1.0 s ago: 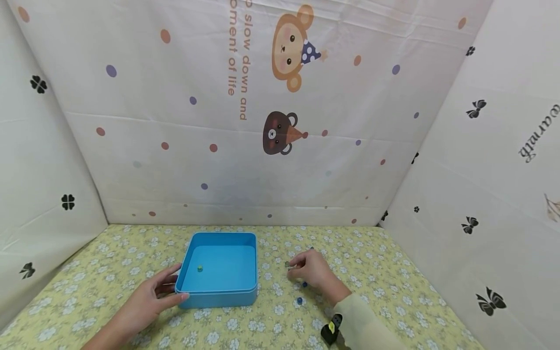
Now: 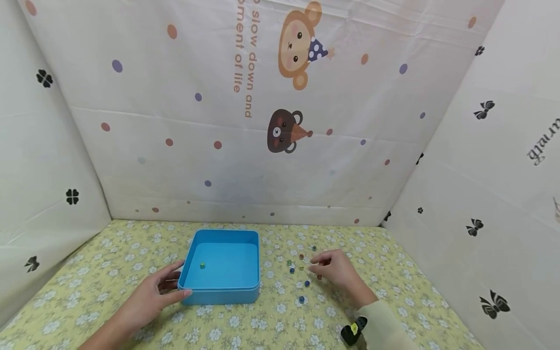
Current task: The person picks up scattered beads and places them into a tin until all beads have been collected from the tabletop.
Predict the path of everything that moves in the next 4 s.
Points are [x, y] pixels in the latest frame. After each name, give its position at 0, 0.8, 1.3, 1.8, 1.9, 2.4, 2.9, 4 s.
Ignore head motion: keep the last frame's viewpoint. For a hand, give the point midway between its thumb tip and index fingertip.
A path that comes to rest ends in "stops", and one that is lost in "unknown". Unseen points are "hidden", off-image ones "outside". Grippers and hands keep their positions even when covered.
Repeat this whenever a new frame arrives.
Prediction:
reddish-brown glass bead: [319, 277] [319, 276] [318, 277] [317, 276] [317, 277] [315, 275] [311, 270] [293, 264]
right hand: [311, 269] [320, 279] [320, 281] [320, 282] [320, 282] [316, 279] [311, 275] [293, 268]

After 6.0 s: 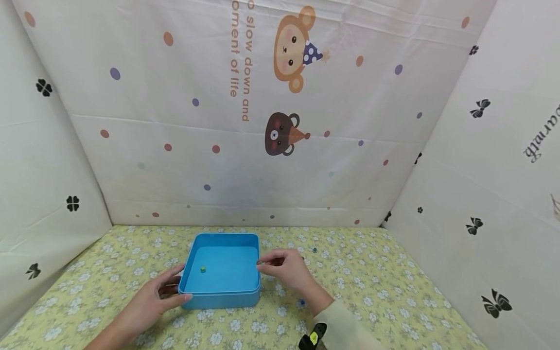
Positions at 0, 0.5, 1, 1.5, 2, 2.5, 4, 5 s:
reddish-brown glass bead: [258, 263] [251, 263] [246, 262] [245, 260] [243, 258] [237, 256] [224, 255] [214, 259]
right hand: [258, 268] [250, 268] [245, 268] [243, 265] [242, 263] [235, 262] [221, 261] [212, 264]

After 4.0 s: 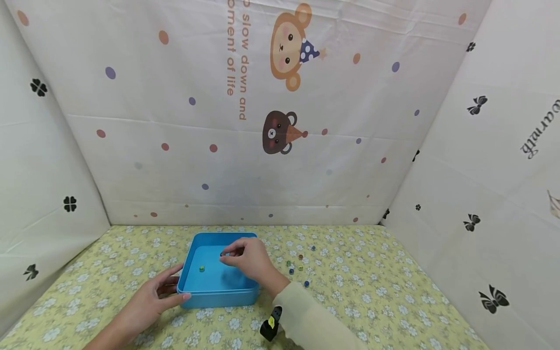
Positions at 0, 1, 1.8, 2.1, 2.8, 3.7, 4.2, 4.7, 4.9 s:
reddish-brown glass bead: [222, 255] [212, 258] [208, 263] [208, 266] [208, 268] stops
right hand: [220, 261] [210, 263] [206, 267] [207, 270] [207, 270] [214, 260] [227, 250] [254, 240] [269, 236]

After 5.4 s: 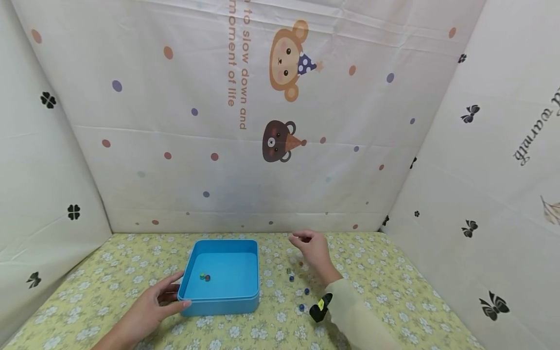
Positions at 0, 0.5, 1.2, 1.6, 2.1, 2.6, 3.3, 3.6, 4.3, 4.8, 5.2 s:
right hand: [292, 239] [303, 240] [307, 248] [309, 251] [307, 255] [306, 255] [305, 256] [305, 256] [306, 251] [301, 253] [299, 255]

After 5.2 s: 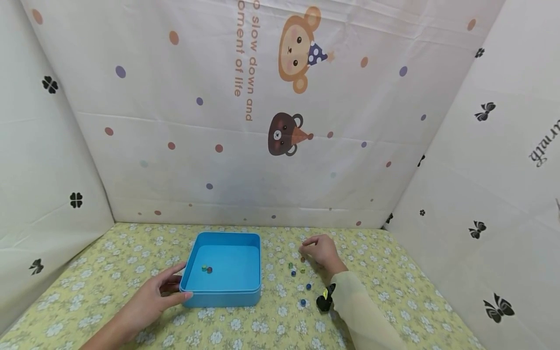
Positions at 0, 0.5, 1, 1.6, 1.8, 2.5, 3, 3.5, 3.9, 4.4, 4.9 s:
blue-green glass bead: hidden hidden hidden [315, 250] [315, 250] [315, 251] [315, 252] [315, 253] [313, 255] [309, 256] [303, 257]
right hand: [302, 250] [302, 253] [303, 252] [314, 248] [314, 252] [316, 255] [317, 256] [317, 258] [315, 260] [311, 263] [304, 263]

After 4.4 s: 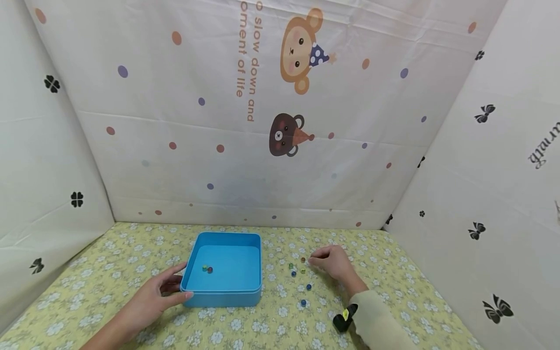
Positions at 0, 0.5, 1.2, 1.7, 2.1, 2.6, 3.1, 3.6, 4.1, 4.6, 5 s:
blue-green glass bead: [310, 257] [303, 258] [294, 259] [286, 259] [279, 258] [269, 259] [257, 257] [248, 257] [241, 254] [232, 255] [224, 256]
right hand: [311, 263] [304, 263] [294, 265] [286, 265] [279, 263] [267, 263] [256, 262] [245, 261] [239, 258] [230, 260] [222, 261]

